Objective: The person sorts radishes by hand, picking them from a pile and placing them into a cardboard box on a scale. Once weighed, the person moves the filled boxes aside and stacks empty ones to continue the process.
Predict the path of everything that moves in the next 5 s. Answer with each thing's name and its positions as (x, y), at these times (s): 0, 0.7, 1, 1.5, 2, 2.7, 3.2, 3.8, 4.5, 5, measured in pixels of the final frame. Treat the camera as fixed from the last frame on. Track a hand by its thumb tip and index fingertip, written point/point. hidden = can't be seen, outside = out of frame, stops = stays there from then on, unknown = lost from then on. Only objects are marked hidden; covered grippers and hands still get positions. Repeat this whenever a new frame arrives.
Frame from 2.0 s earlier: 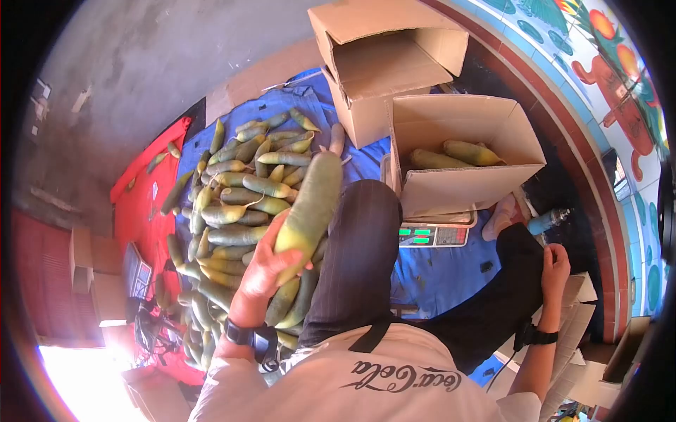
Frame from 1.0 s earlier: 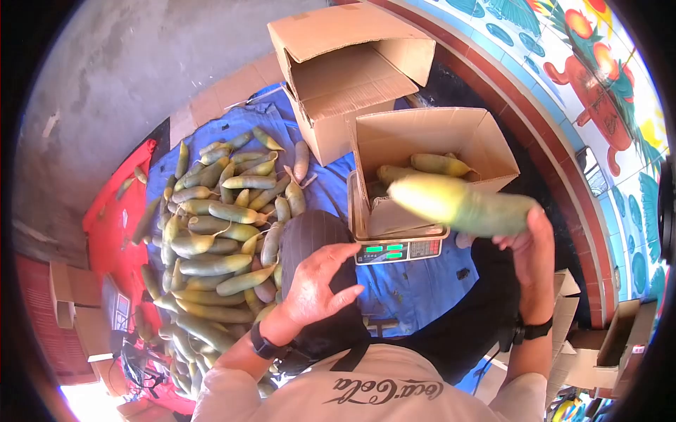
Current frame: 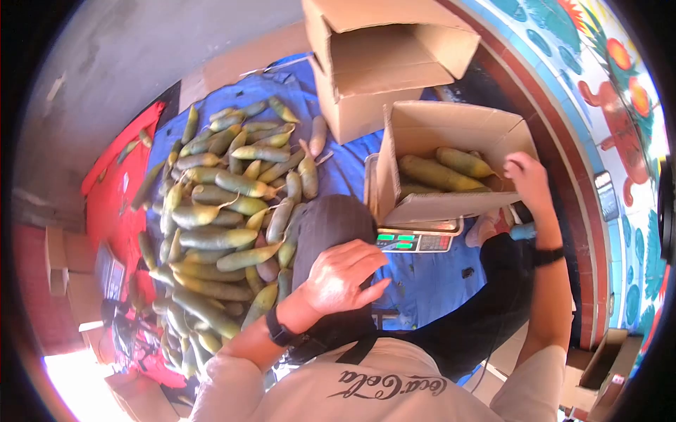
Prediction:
green radish: (261, 304) (261, 304) (261, 304) (266, 298) (258, 274) (376, 290) (479, 196) (455, 185) stops
left hand: (386, 279)/(384, 262) (251, 237)/(260, 238) (268, 283)/(263, 276) (272, 307)/(260, 290) (266, 266)/(239, 247) (370, 282)/(343, 241) (374, 253)/(379, 231) (375, 256)/(382, 244) (277, 278)/(271, 278) (292, 308)/(282, 299)
right hand: (511, 165)/(509, 161) (544, 263)/(541, 263) (543, 263)/(540, 264) (541, 263)/(539, 264) (541, 264)/(538, 265) (431, 324)/(433, 277) (520, 227)/(516, 197) (502, 163)/(502, 164) (542, 265)/(541, 264) (532, 263)/(533, 261)

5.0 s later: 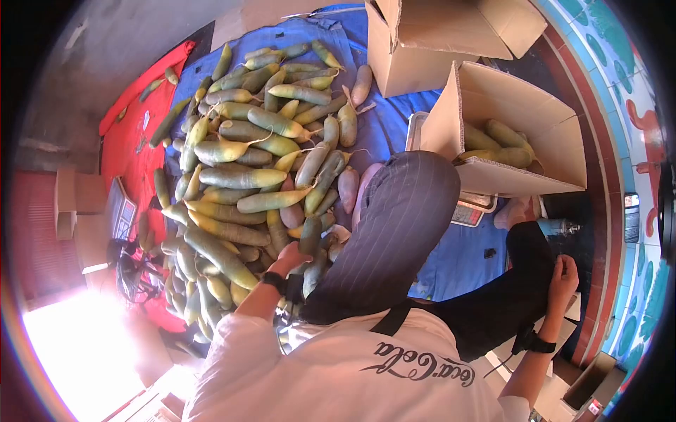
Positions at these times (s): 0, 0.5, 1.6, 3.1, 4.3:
curved green radish: (307, 243) (346, 205) (550, 146) (498, 138) (498, 138)
left hand: (312, 260)/(301, 248) (336, 238)/(326, 194) (437, 265)/(447, 224) (224, 241)/(204, 230) (271, 184)/(271, 175)
right hand: (562, 259)/(563, 257) (517, 254)/(532, 229) (571, 184)/(584, 152) (563, 262)/(563, 259) (561, 261)/(560, 259)

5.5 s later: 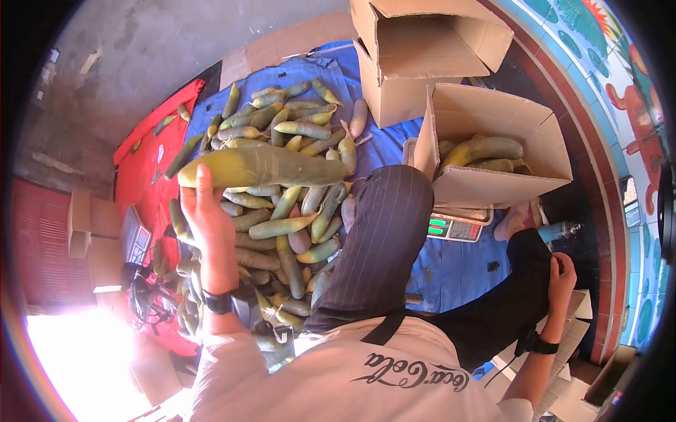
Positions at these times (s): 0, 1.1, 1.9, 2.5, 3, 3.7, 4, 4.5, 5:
long green radish: (264, 168) (508, 133) (485, 163) hidden hidden hidden hidden hidden hidden
left hand: (198, 168)/(205, 157) (416, 220)/(420, 202) (427, 225)/(424, 211) (424, 220)/(423, 212) (438, 239)/(430, 235) (443, 248)/(431, 245) (436, 252)/(425, 247) (435, 243)/(425, 239) (436, 234)/(426, 228)
right hand: (556, 259)/(557, 255) (546, 185)/(551, 147) (524, 165)/(522, 153) (550, 221)/(550, 215) (550, 235)/(551, 229) (536, 235)/(538, 233) (538, 247)/(541, 244) (550, 265)/(554, 255) (569, 281)/(571, 274)

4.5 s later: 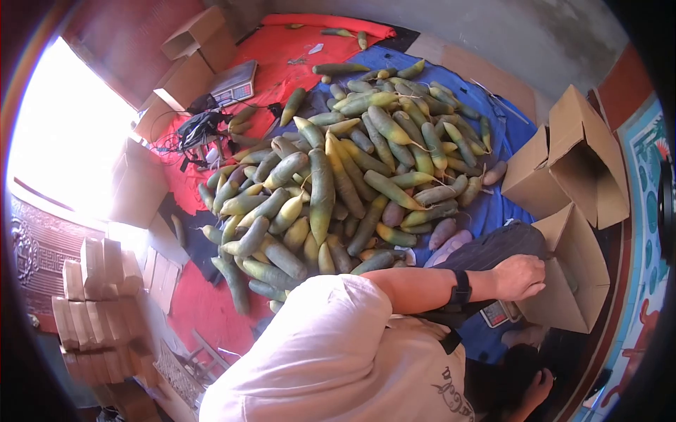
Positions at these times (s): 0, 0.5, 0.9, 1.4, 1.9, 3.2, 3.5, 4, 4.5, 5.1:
empty cardboard box: hidden hidden hidden outside outside outside outside outside outside (500, 421)
right hand: (541, 374)/(547, 370) (540, 397)/(542, 395) (501, 387)/(504, 387) (464, 415)/(466, 416) (467, 415)/(471, 417) outside outside outside outside outside

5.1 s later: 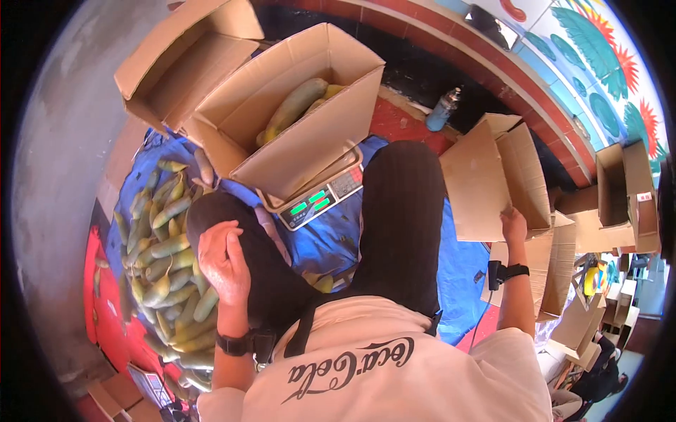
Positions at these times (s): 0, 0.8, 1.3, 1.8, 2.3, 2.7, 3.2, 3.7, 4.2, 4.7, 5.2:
curved green radish: (295, 107) (295, 107) (295, 107) (295, 107) (290, 122) (293, 128) (290, 117) stops
short green radish: hidden hidden (260, 102) (260, 102) (260, 102) (260, 102) (260, 102) (268, 101) (209, 104) (60, 276) (155, 274)
left hand: (232, 232)/(238, 232) (231, 208)/(213, 183) (242, 208)/(226, 177) (243, 212)/(228, 183) (245, 215)/(230, 184) (246, 212)/(232, 184) (246, 211)/(233, 184) (244, 209)/(230, 184) (249, 209)/(230, 183) (234, 236)/(174, 198) (163, 291)/(137, 285)
right hand: (501, 214)/(508, 208) (449, 103)/(450, 93) (309, 86)/(315, 83) (320, 111)/(333, 106) (306, 94)/(306, 84) (307, 102)/(323, 102) (336, 87)/(332, 85) (352, 89)/(354, 84) (300, 40)/(312, 37) (169, 175)/(190, 172) (356, 157)/(355, 155)

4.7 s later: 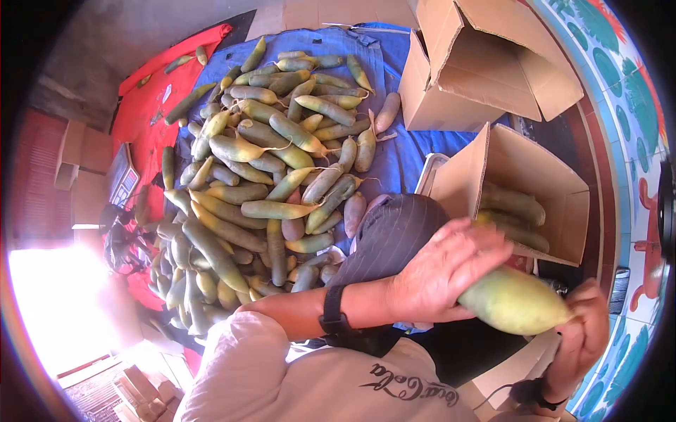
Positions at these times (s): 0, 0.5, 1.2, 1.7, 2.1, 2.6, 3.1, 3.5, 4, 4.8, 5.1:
short green radish: (509, 300) (279, 157) hidden hidden hidden hidden hidden hidden hidden hidden hidden
empty cardboard box: (450, 416) (450, 416) (450, 416) (452, 413) outside outside hidden hidden outside (557, 13) (557, 13)
left hand: (476, 307)/(504, 246) (280, 192)/(260, 158) (416, 236)/(417, 205) (440, 264)/(456, 242) (455, 257)/(461, 239) (443, 266)/(450, 244) (431, 263)/(433, 239) (429, 252)/(428, 229) (436, 253)/(438, 230) (439, 259)/(444, 245) (445, 260)/(451, 248)
right hand: (575, 314)/(570, 316) (560, 353)/(560, 350) (487, 417)/(492, 418) outside outside outside unknown

